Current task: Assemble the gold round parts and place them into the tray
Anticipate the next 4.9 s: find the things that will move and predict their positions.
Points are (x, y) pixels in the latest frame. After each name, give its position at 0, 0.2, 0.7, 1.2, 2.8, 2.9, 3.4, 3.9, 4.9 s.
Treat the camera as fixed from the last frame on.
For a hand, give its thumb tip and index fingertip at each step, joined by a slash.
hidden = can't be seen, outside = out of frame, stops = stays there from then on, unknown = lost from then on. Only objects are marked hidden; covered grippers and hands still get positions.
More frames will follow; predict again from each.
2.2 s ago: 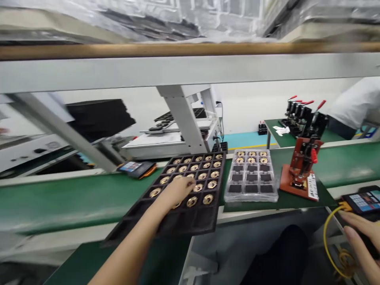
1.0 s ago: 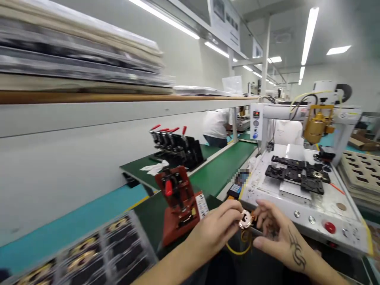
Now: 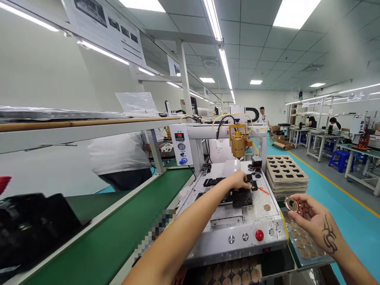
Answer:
gold watch case: (292, 204) (286, 196) (252, 182) (246, 184) (246, 176) stops
gold watch case: (243, 180) (241, 177) (238, 170) (200, 211) outside outside outside outside outside
round brown disc: hidden hidden hidden hidden (232, 279) outside outside outside outside
left hand: (251, 184)/(248, 181) (251, 184)/(250, 181) (242, 178)/(244, 173) (201, 217)/(208, 208) outside outside outside outside outside
right hand: (288, 210)/(288, 200) (283, 200)/(284, 192) (249, 186)/(252, 184) (245, 186)/(246, 185) (230, 277)/(228, 270) outside/(220, 282) outside outside outside

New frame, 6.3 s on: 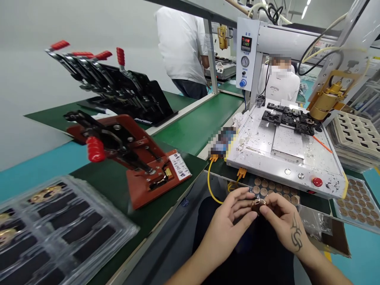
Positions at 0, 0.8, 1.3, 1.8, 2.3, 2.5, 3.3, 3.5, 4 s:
gold watch case: (258, 203) (251, 205) (229, 190) (193, 169) (170, 166) (170, 170) (156, 182) stops
gold watch case: (160, 180) (160, 180) (160, 180) (160, 180) (156, 179) (157, 179) outside outside (16, 265)
round brown disc: (258, 202) (251, 204) (229, 189) (194, 168) (170, 166) (171, 170) (156, 182) stops
red-handled toggle press lever: (95, 149) (95, 149) (95, 149) (46, 66) (66, 93) (66, 93) (66, 93) (66, 93) (59, 153)
left hand: (255, 212)/(251, 193) (253, 208)/(249, 211) (140, 173)/(156, 170) outside/(5, 72) (148, 190)/(154, 184) (163, 182)/(161, 179) outside outside outside/(24, 255)
right hand: (260, 207)/(260, 212) (253, 208)/(251, 200) (231, 198)/(222, 183) (195, 178)/(190, 167) (174, 173)/(169, 168) (171, 174)/(168, 169) (130, 133)/(143, 147) (68, 64)/(82, 99) (65, 176)/(37, 181)

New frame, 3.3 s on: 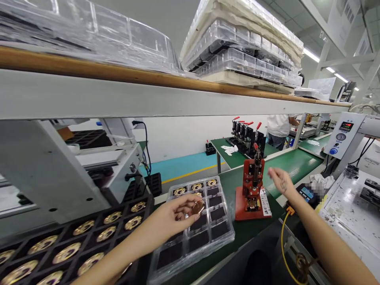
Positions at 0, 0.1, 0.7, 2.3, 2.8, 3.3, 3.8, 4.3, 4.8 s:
gold watch case: (198, 207) (208, 206) (230, 217) outside outside hidden hidden hidden hidden
gold watch case: (198, 195) (198, 195) (198, 195) (198, 195) (197, 195) (262, 205) (375, 275) outside hidden
red-handled toggle press lever: (256, 147) (256, 147) (259, 175) (263, 178) (263, 178) (263, 178) (263, 178) hidden hidden
left hand: (202, 215)/(204, 204) (209, 216)/(212, 204) (228, 228)/(236, 215) outside (199, 198)/(197, 194) (264, 208)/(261, 210) outside outside outside
right hand: (266, 170)/(262, 178) (270, 140)/(257, 149) (266, 188)/(255, 185) unknown

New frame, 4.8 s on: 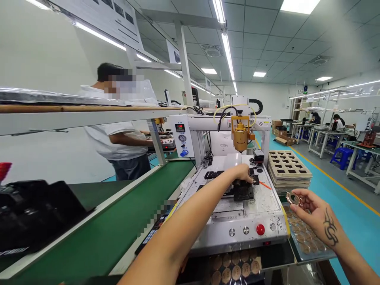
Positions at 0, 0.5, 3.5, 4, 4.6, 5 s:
gold watch case: (250, 176) (243, 165) hidden hidden (249, 281) outside
gold watch case: (293, 198) (256, 176) hidden hidden hidden (247, 170)
right hand: (289, 205)/(290, 195) (253, 183)/(254, 179) outside outside outside (255, 274)/(250, 266)

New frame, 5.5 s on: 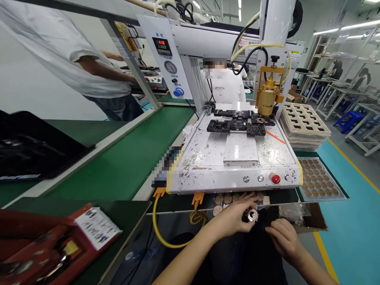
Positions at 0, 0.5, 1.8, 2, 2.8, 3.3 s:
gold watch case: (252, 215) (249, 217) (230, 244) (230, 243) (227, 242) (193, 246)
round brown disc: hidden (269, 214) (230, 244) (230, 244) (227, 240) (189, 249)
left hand: (250, 224)/(259, 214) (254, 228)/(251, 211) (227, 244)/(237, 223) (228, 244)/(238, 223) (230, 246)/(232, 217) (204, 245)/(203, 245)
right hand: (272, 228)/(264, 226) (269, 212)/(265, 205) (237, 235)/(243, 245) (238, 234)/(245, 244) (236, 239)/(230, 233) (203, 244)/(207, 226)

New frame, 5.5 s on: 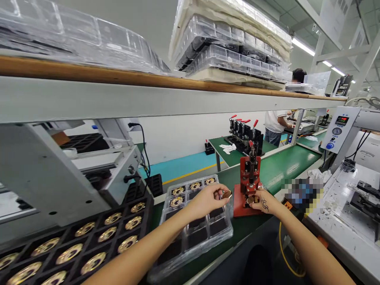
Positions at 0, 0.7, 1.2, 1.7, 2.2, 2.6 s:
gold watch case: (226, 194) (107, 234) hidden hidden hidden hidden
round brown disc: (226, 193) (119, 227) hidden hidden hidden hidden
round brown disc: (252, 199) (247, 208) (247, 208) (247, 208) hidden hidden
red-handled toggle press lever: (252, 145) hidden hidden (257, 174) stops
left hand: (229, 200)/(229, 196) (119, 235)/(124, 217) outside outside/(80, 283) (253, 201)/(254, 193) (256, 205)/(257, 194)

